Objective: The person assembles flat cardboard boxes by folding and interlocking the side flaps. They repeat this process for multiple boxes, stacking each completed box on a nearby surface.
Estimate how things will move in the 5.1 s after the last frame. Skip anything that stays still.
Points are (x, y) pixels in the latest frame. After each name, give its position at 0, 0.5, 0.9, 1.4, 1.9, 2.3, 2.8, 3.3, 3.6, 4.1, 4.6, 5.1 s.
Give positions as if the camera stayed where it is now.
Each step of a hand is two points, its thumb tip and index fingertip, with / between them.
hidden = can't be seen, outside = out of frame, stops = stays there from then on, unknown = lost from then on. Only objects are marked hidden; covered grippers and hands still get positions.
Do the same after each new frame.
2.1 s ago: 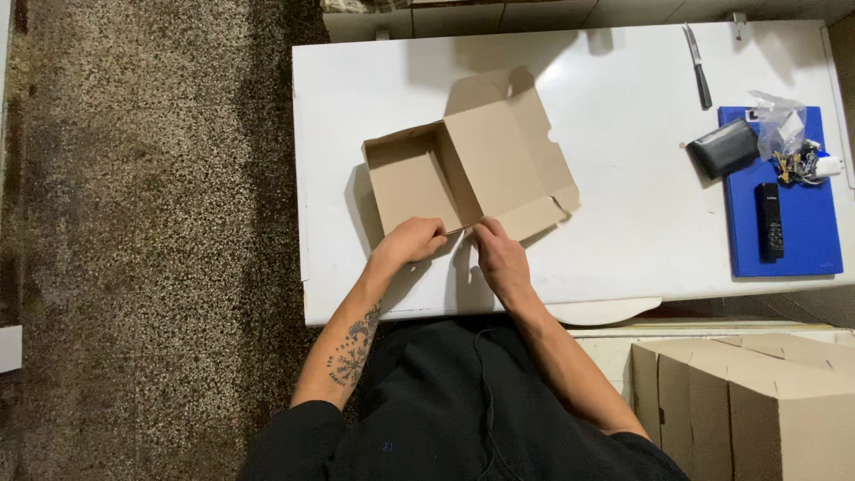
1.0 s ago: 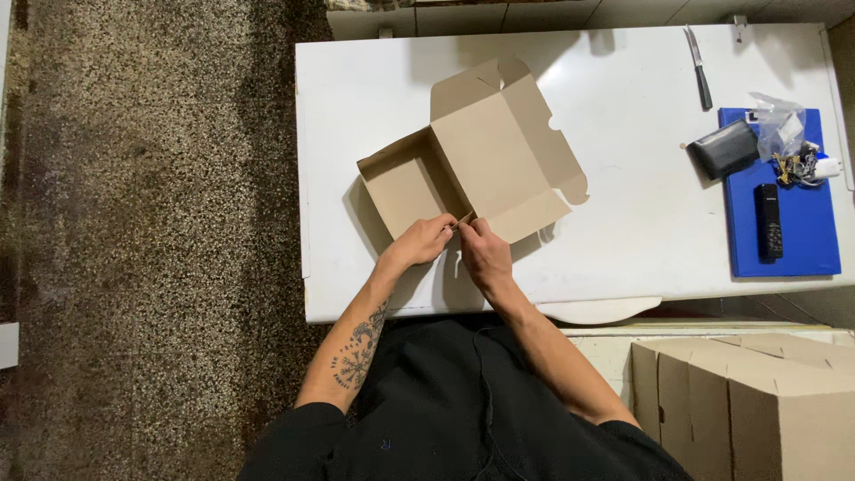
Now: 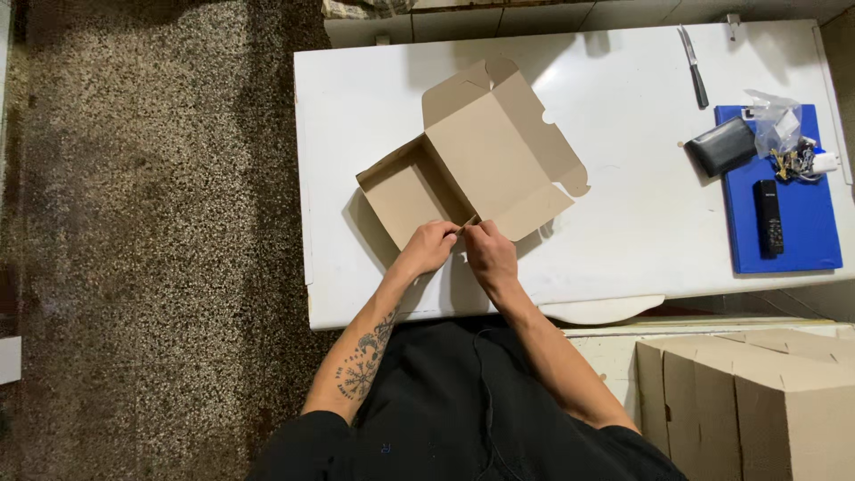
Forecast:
brown cardboard box with hinged lid: (460, 171) (467, 183) (470, 186) (473, 184) (473, 182) (531, 179) (532, 184) (537, 188) (542, 184) (551, 182) stops
left hand: (455, 235)/(461, 229) (467, 257)/(472, 238) (499, 258)/(502, 233) (398, 182)/(351, 157) (413, 191)/(398, 152) (481, 239)/(457, 169) (473, 220)/(479, 202) (472, 211)/(483, 203) (491, 208)/(508, 201) (503, 202)/(511, 207) (509, 205)/(518, 210) (515, 216)/(520, 221)
right hand: (469, 232)/(470, 235) (504, 254)/(509, 262) (550, 194)/(553, 183) (566, 192)/(566, 177) (543, 179)/(577, 147) (489, 225)/(491, 193) (507, 220)/(496, 214) (509, 215)/(502, 213) (513, 214)/(504, 214) (520, 213)/(510, 212) (518, 210)/(508, 211) (525, 205)/(513, 208)

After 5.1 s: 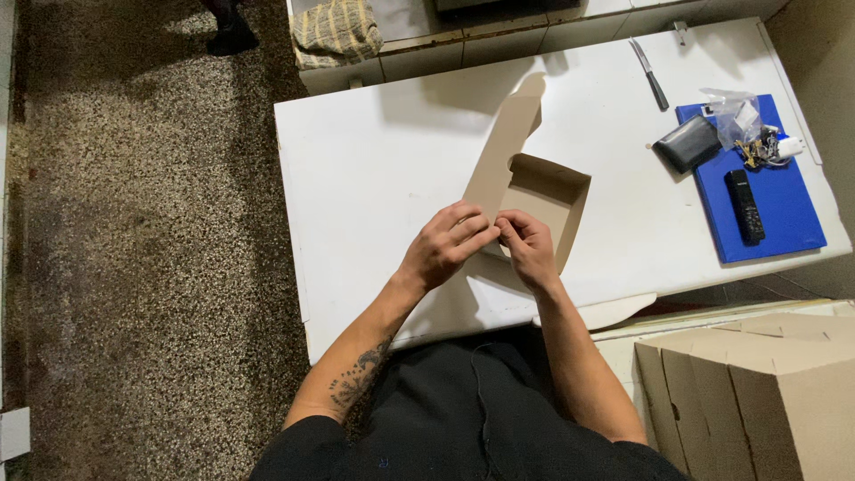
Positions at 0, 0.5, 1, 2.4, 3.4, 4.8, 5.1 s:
brown cardboard box with hinged lid: (524, 192) (519, 190) (520, 190) (461, 206) (417, 217) (393, 216) (396, 215)
left hand: (487, 230)/(492, 234) (466, 221)/(483, 219) (476, 226)/(484, 229) (394, 189)/(418, 173) (423, 127)/(435, 115) (451, 250)/(453, 239) (453, 250)/(456, 242)
right hand: (500, 219)/(490, 223) (488, 228)/(482, 224) (495, 219)/(490, 212) (527, 193)/(541, 174) (481, 216)/(488, 205) (474, 234)/(469, 239) (483, 230)/(478, 233)

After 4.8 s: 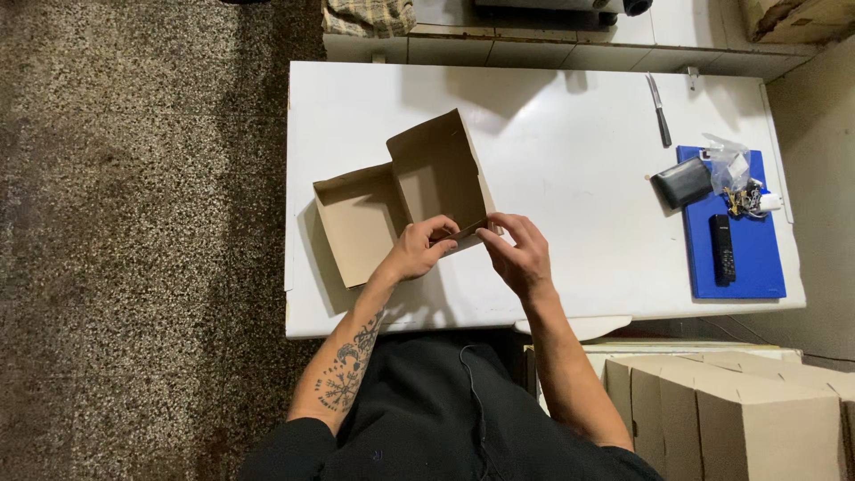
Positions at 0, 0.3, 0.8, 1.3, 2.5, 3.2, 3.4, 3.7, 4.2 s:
brown cardboard box with hinged lid: (405, 198) (408, 197) (428, 199) (442, 214) (442, 234) stops
left hand: (454, 242)/(458, 232) (456, 243)/(460, 235) (483, 249)/(480, 232) (398, 187)/(383, 133) (370, 258)/(389, 237) (387, 230)/(385, 211) (390, 237)/(384, 217) (390, 239)/(385, 217) (390, 259)/(385, 232)
right hand: (485, 230)/(480, 234) (493, 228)/(489, 230) (499, 201)/(524, 181) (510, 220)/(526, 169) (506, 271)/(504, 259) (501, 257)/(501, 253) (495, 264)/(507, 254) (487, 274)/(501, 260) (477, 279)/(493, 259)

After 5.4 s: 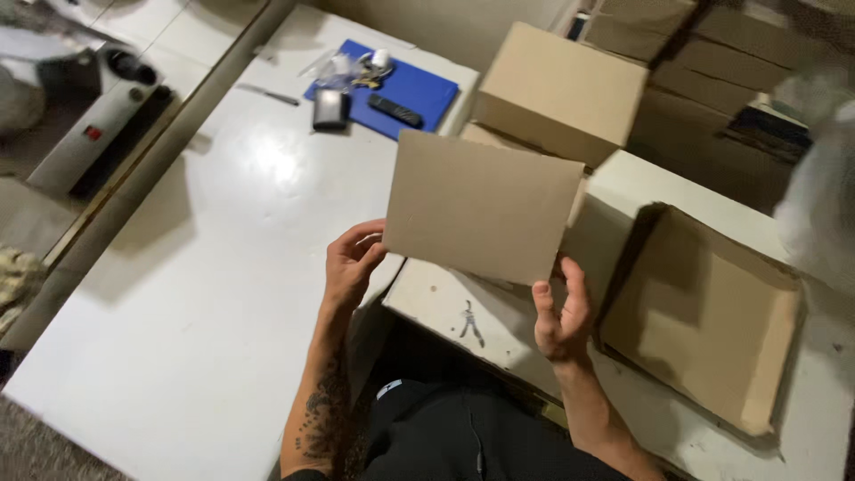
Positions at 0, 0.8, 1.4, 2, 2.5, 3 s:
brown cardboard box with hinged lid: (481, 210) (517, 170) (526, 173) (525, 174) (522, 168) (522, 168)
left hand: (389, 243)/(388, 227) (432, 161)/(436, 161) (429, 172)/(445, 154) (418, 169)/(444, 151) (392, 201)/(404, 207) (537, 321)/(530, 339)
right hand: (544, 284)/(563, 263) (577, 244)/(580, 227) (577, 262)/(573, 238) (551, 264)/(547, 253) (601, 321)/(605, 305) (664, 390)/(665, 381)

